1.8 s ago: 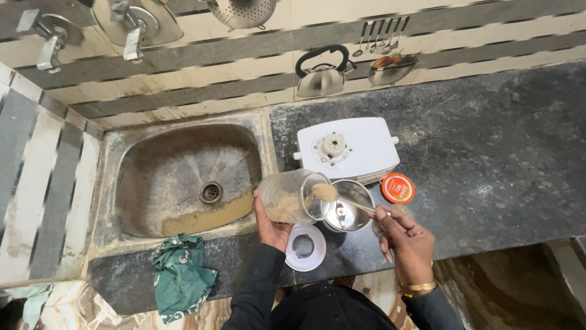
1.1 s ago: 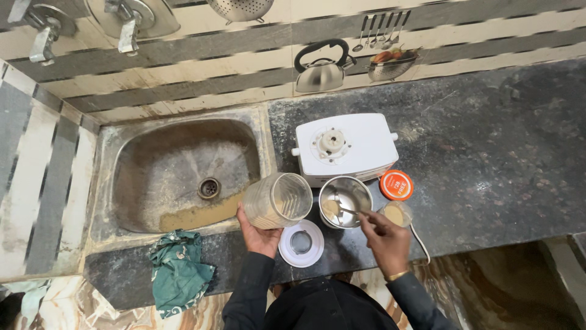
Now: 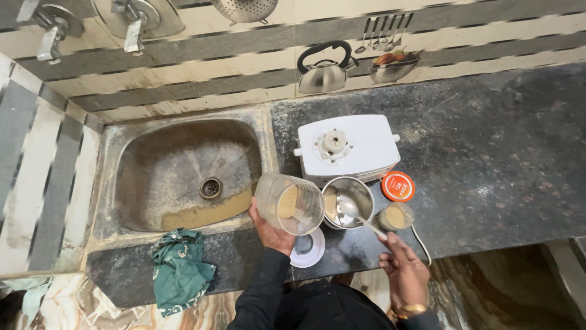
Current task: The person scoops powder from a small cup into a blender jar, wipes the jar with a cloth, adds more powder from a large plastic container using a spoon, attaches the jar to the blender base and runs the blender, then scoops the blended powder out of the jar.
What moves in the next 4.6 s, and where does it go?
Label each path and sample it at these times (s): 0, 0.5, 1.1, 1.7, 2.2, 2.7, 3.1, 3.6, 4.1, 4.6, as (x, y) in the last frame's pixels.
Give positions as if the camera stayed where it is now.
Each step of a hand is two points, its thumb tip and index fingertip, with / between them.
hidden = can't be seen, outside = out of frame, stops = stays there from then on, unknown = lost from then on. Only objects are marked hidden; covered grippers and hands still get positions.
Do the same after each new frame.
large clear plastic container: (289, 204) (298, 203) (312, 204) (316, 204) (316, 204) (302, 199) (298, 198) (293, 198) (279, 202) (279, 202)
metal spoon: (362, 220) (339, 222) (328, 210) hidden hidden (334, 217) (334, 216) (346, 207) (357, 210) (348, 207)
left hand: (252, 201)/(272, 186) (258, 197)/(273, 186) (277, 194)/(274, 184) (288, 193)/(278, 185) (288, 192)/(278, 185) (260, 192)/(274, 183) (256, 193)/(272, 184) (252, 197)/(266, 189) (239, 207)/(256, 198) (239, 205)/(257, 195)
right hand: (394, 239)/(388, 233) (364, 239)/(361, 226) (343, 216)/(343, 211) (339, 229)/(335, 232) (344, 227)/(338, 226) (362, 227)/(356, 221) (362, 226)/(357, 220) (378, 221)/(372, 215) (379, 220)/(378, 215) (355, 225)/(356, 214)

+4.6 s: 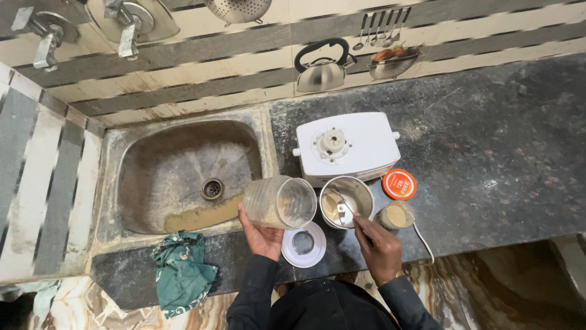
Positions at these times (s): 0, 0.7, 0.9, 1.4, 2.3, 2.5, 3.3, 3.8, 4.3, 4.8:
large clear plastic container: (279, 203) (294, 206) (292, 219) (291, 206) (310, 204) (311, 203) (313, 202) (297, 196) (292, 193) (292, 194)
metal spoon: (348, 207) (352, 221) (353, 223) (355, 223) (328, 209) (326, 209) (318, 207) (313, 206) (337, 207) (352, 203)
left hand: (239, 206)/(258, 195) (254, 200)/(276, 185) (252, 200)/(275, 185) (271, 206)/(263, 183) (272, 192)/(277, 177) (276, 191)/(272, 176) (287, 186)/(276, 180) (259, 186)/(262, 177) (250, 189)/(270, 179) (251, 192)/(272, 184)
right hand: (356, 226)/(357, 214) (373, 245)/(375, 234) (373, 245)/(373, 236) (374, 242)/(370, 232) (336, 225)/(337, 215) (332, 225)/(333, 214) (329, 227)/(326, 222) (337, 216)/(331, 210) (368, 223)/(359, 214) (386, 222)/(377, 214)

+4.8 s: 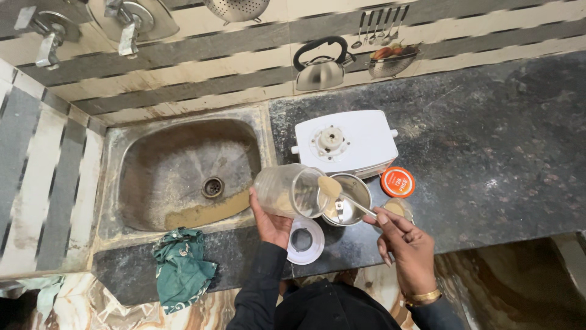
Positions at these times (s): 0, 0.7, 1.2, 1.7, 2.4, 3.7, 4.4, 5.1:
large clear plastic container: (291, 192) (285, 201) (290, 201) (305, 194) (329, 184) (353, 187) (345, 178) (317, 184)
metal spoon: (351, 200) (350, 205) (354, 217) (367, 224) (407, 210) (412, 200) (411, 203) (401, 219)
left hand: (251, 190)/(272, 182) (247, 202)/(268, 190) (252, 196)/(274, 181) (265, 189)/(285, 174) (318, 187)/(281, 166) (364, 215)/(334, 162) (360, 202)/(315, 156) (280, 177)/(305, 169)
right hand: (384, 218)/(376, 210) (361, 227)/(358, 212) (371, 250)/(368, 237) (372, 251)/(374, 237) (407, 241)/(400, 232) (409, 228)/(403, 212) (409, 233)/(405, 217) (401, 247)/(403, 256)

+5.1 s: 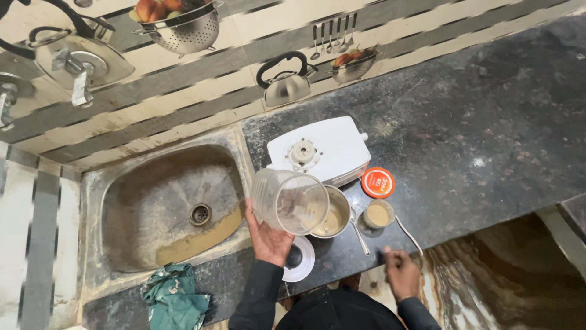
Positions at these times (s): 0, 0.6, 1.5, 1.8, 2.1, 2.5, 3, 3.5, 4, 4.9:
large clear plastic container: (289, 202) (329, 190) (375, 164) (391, 154) (412, 141) (386, 152) (391, 146) stops
orange container lid: (377, 182) (369, 178) (420, 158) (440, 144) (447, 126) (396, 136) (403, 133) stops
white blender jar lid: (296, 258) (296, 258) (296, 258) (296, 258) (296, 258) (294, 254) (288, 248) (298, 220) (320, 212) (310, 201)
left hand: (248, 203)/(274, 190) (292, 181)/(323, 171) (345, 162)/(370, 159) (359, 158)/(375, 150) (385, 168)/(392, 165) (326, 254)/(300, 247) (309, 254)/(269, 236) (281, 219)/(279, 214) (311, 201)/(300, 196) (295, 191)/(295, 194)
right hand: (386, 249)/(390, 257) (361, 193)/(367, 169) (409, 185)/(401, 141) (425, 142)/(440, 109) (426, 129)/(446, 99) (388, 147)/(388, 116) (401, 137)/(411, 115) (359, 200)/(360, 189) (322, 191)/(325, 183) (315, 187)/(315, 180)

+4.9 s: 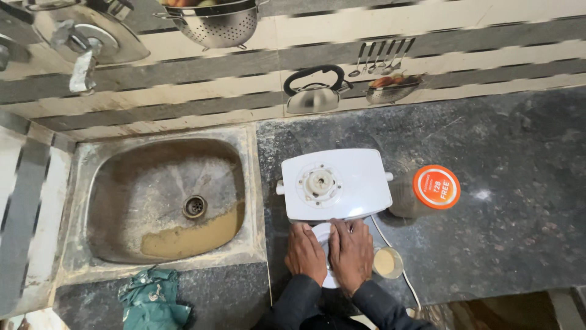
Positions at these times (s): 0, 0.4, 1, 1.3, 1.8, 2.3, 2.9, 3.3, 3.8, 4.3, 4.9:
white blender jar lid: (326, 252) (331, 260) (356, 250) (350, 206) (330, 177) (333, 172) (339, 170) (347, 168) (342, 167) (340, 169) (337, 169)
steel blender jar: hidden (331, 264) (333, 258) (327, 216) (314, 192) (314, 186) (331, 194) stops
left hand: (308, 226)/(306, 226) (307, 225)/(307, 222) (335, 233)/(338, 189) (350, 220)/(321, 161) (326, 182)/(305, 149) (325, 181)/(306, 150) (339, 150)/(320, 119) (361, 145)/(342, 130) (354, 142)/(336, 129) stops
right hand: (332, 230)/(333, 220) (324, 282)/(346, 241) (355, 274)/(369, 206) (336, 229)/(374, 169) (323, 200)/(342, 148) (327, 199)/(343, 146) (325, 266)/(345, 232) (352, 248)/(368, 226) (347, 259)/(353, 233) (335, 262)/(340, 217) (328, 260)/(340, 217)

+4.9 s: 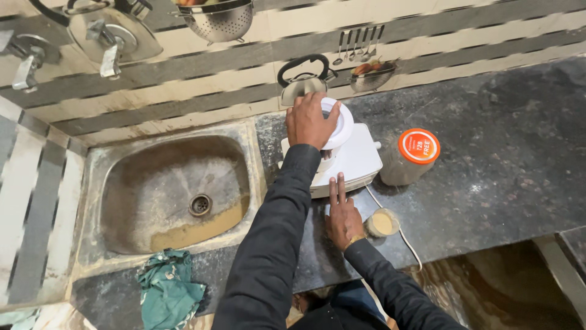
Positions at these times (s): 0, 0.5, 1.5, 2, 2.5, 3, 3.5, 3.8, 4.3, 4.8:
left hand: (338, 105)/(323, 96) (337, 104)/(322, 97) (338, 104)/(324, 96) (337, 105)/(324, 98) (338, 103)/(325, 97) (337, 103)/(325, 98) (337, 99)/(328, 90) (354, 114)/(337, 98) stops
right hand: (328, 218)/(335, 178) (331, 219)/(336, 179) (331, 220)/(337, 179) (333, 223)/(337, 179) (328, 223)/(340, 183) (345, 212)/(356, 186) (334, 215)/(338, 187) (331, 213)/(333, 177) (343, 220)/(333, 177) (344, 219)/(334, 177)

